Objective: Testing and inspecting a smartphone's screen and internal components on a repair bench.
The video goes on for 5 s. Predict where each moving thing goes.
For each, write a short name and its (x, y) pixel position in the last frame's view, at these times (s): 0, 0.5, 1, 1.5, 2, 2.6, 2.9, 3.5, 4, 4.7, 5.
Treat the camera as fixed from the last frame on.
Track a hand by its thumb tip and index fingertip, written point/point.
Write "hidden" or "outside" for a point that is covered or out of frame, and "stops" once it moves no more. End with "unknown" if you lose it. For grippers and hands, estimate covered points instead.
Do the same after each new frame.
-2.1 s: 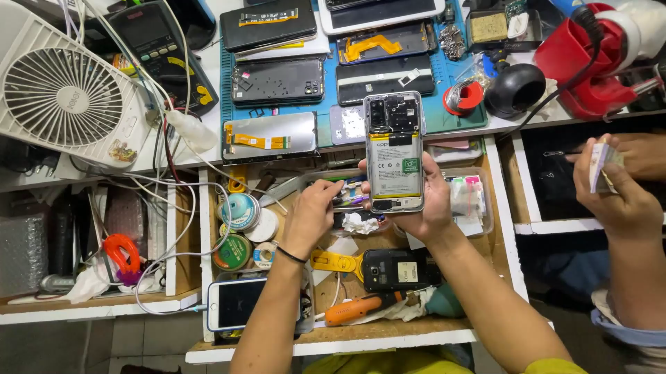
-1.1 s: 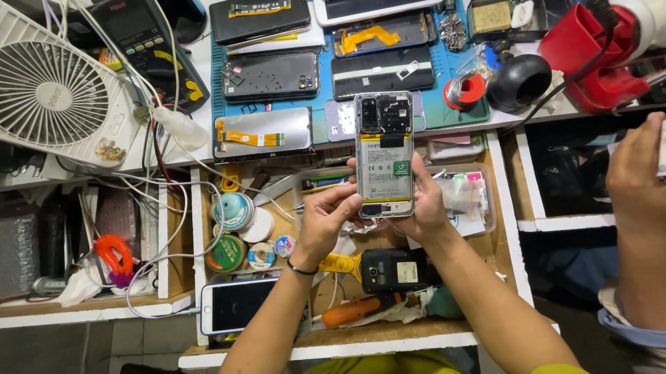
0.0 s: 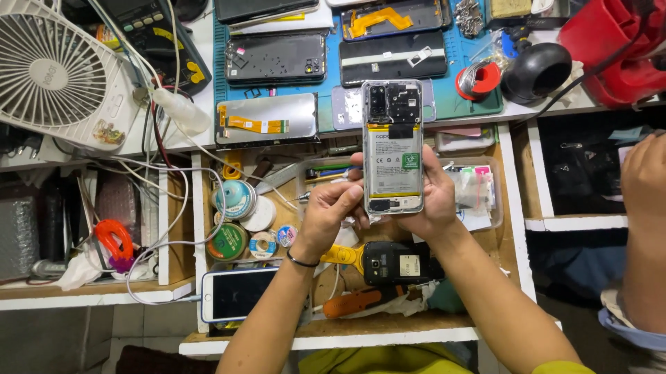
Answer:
smartphone with back cover removed and battery exposed: (393, 146) (406, 138) (404, 155) (402, 159) (406, 161) (406, 161) (405, 161) (407, 160) (410, 162) (410, 161) (414, 157)
left hand: (360, 188)/(372, 184) (379, 197)/(366, 163) (416, 222)/(404, 181) (386, 119)/(376, 68) (395, 114)/(408, 77) (387, 114)/(400, 79) (404, 117)/(402, 77) (391, 119)/(403, 77) (398, 115)/(410, 79) (391, 129)/(406, 80) (396, 122)/(412, 77)
right hand: (427, 144)/(375, 138) (436, 142)/(387, 128) (421, 148)/(407, 119) (409, 147)/(410, 112) (411, 151)/(416, 113) (411, 155)/(406, 120) (413, 150)/(405, 118) (416, 151)/(407, 115) (415, 152)/(415, 112) (404, 156)/(420, 114) (407, 154)/(424, 111)

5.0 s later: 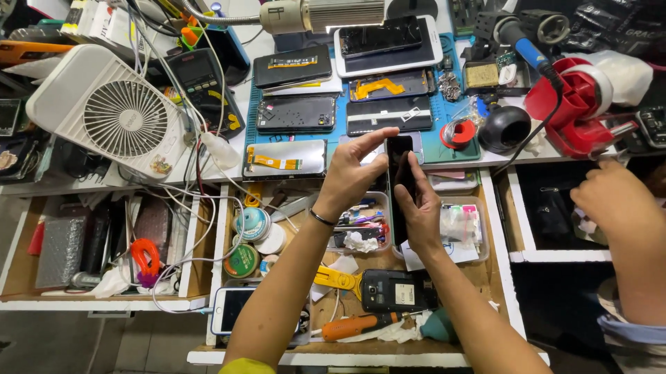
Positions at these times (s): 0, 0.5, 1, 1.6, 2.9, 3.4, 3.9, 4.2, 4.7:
smartphone with back cover removed and battery exposed: (402, 189) (414, 181) (409, 183) (409, 185) (411, 187) (416, 184) (423, 182) (428, 181) (411, 189)
left hand: (386, 159)/(398, 127) (407, 142)/(387, 86) (405, 143)/(406, 105) (406, 144)/(416, 119) (399, 159)/(411, 114) (406, 173)/(417, 109) (408, 179)/(390, 130) (399, 210)/(403, 183) (397, 172)/(393, 133)
right hand: (397, 187)/(412, 154) (426, 172)/(418, 148) (423, 179)/(423, 151) (421, 173)/(417, 152) (414, 174)/(428, 146) (422, 171)/(435, 147) (436, 172)/(410, 195) (448, 177)/(412, 180) (426, 177)/(411, 153)

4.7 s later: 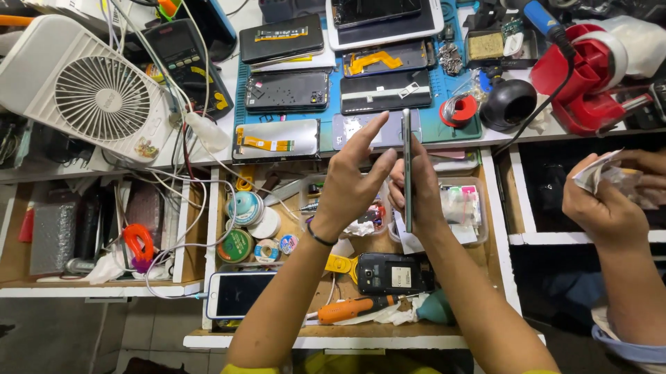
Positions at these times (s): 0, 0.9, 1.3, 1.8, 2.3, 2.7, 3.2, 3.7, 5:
smartphone with back cover removed and battery exposed: (407, 170) (404, 173) (399, 178) (399, 176) (403, 174) (400, 175) (401, 173) (420, 164) (394, 162)
left hand: (392, 153)/(387, 110) (393, 143)/(407, 102) (383, 149)/(397, 108) (384, 144)/(398, 109) (394, 138)/(406, 104) (389, 137)/(402, 104) (389, 144)/(402, 101) (375, 150)/(349, 102) (380, 182)/(372, 152)
right hand: (423, 158)/(407, 132) (404, 161)/(415, 126) (398, 169)/(411, 136) (399, 166)/(412, 134) (408, 164)/(417, 133) (399, 164)/(412, 130) (404, 157)/(417, 126) (463, 149)/(380, 140) (423, 150)/(384, 149)

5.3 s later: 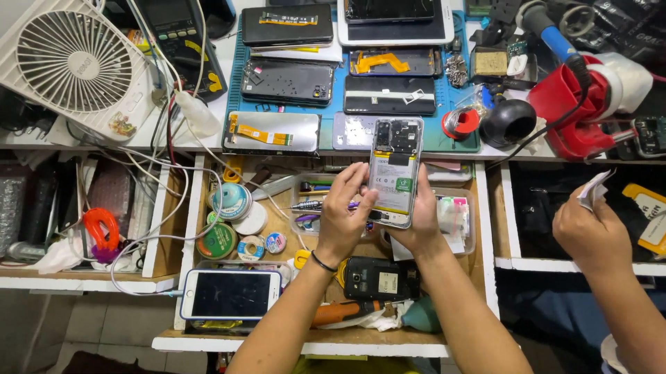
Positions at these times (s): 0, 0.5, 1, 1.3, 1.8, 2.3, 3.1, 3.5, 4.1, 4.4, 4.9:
smartphone with back cover removed and battery exposed: (394, 172) (413, 165) (409, 168) (415, 167) (411, 164) (408, 166) (391, 165) stops
left hand: (375, 192)/(366, 166) (406, 225)/(392, 180) (407, 228)/(398, 190) (411, 231)/(403, 195) (396, 218)/(396, 191) (396, 215)/(395, 189) (510, 231)/(539, 183) (615, 152)/(594, 127) (597, 142)/(588, 135) (600, 123)/(598, 123) (591, 152)/(589, 151)
right hand: (422, 165)/(380, 155) (458, 165)/(399, 148) (436, 170)/(394, 153) (436, 174)/(397, 158) (417, 168)/(427, 143) (407, 175)/(429, 144) (386, 178)/(413, 148) stops

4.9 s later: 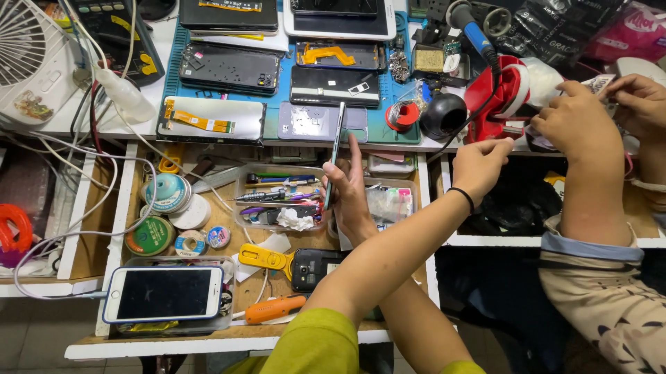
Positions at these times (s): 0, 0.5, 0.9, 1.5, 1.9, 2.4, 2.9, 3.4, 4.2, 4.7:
smartphone with back cover removed and battery exposed: (334, 156) (340, 155) (337, 156) (339, 157) (340, 156) (333, 160) (332, 165) (328, 163) (323, 170) (326, 169)
small piece of clear adhesive tape: hidden hidden hidden hidden hidden (314, 148) (302, 156) (303, 170) (296, 172) (305, 175)
left hand: (511, 143)/(510, 143) (496, 145)/(492, 152) (515, 135)/(514, 124) (512, 142)/(522, 144) (496, 147)/(521, 113) (312, 147)/(265, 89) (299, 162)/(251, 115) (305, 165)/(250, 116) (290, 166)/(267, 131) (290, 154)/(301, 153)
right hand: (327, 168)/(353, 140) (334, 164)/(357, 137) (328, 167)/(352, 139) (331, 166)/(355, 139) (331, 165)/(355, 137) (325, 170)/(352, 132) (318, 182)/(362, 131) (315, 183)/(361, 127) (311, 185)/(349, 135) (315, 181)/(352, 131)

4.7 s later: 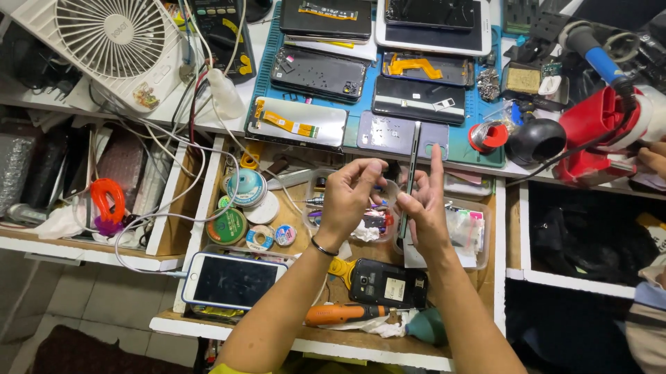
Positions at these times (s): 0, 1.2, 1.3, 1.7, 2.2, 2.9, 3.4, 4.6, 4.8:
smartphone with back cover removed and battery exposed: (409, 183) (403, 183) (401, 183) (401, 183) (400, 183) (404, 185) (405, 181) (423, 190) (423, 192)
left hand: (377, 164)/(385, 164) (389, 173)/(389, 177) (388, 173)/(388, 176) (389, 175)/(388, 177) (393, 175)/(386, 172) (404, 205)/(415, 165) (406, 214)/(423, 178) (416, 218)/(402, 155) (419, 225)/(403, 156)
right hand: (400, 195)/(438, 146) (388, 195)/(434, 147) (388, 196)/(434, 147) (388, 198)/(431, 149) (384, 202)/(429, 149) (400, 198)/(429, 146) (413, 193)/(425, 148) (421, 193)/(410, 178) (422, 193)/(408, 173)

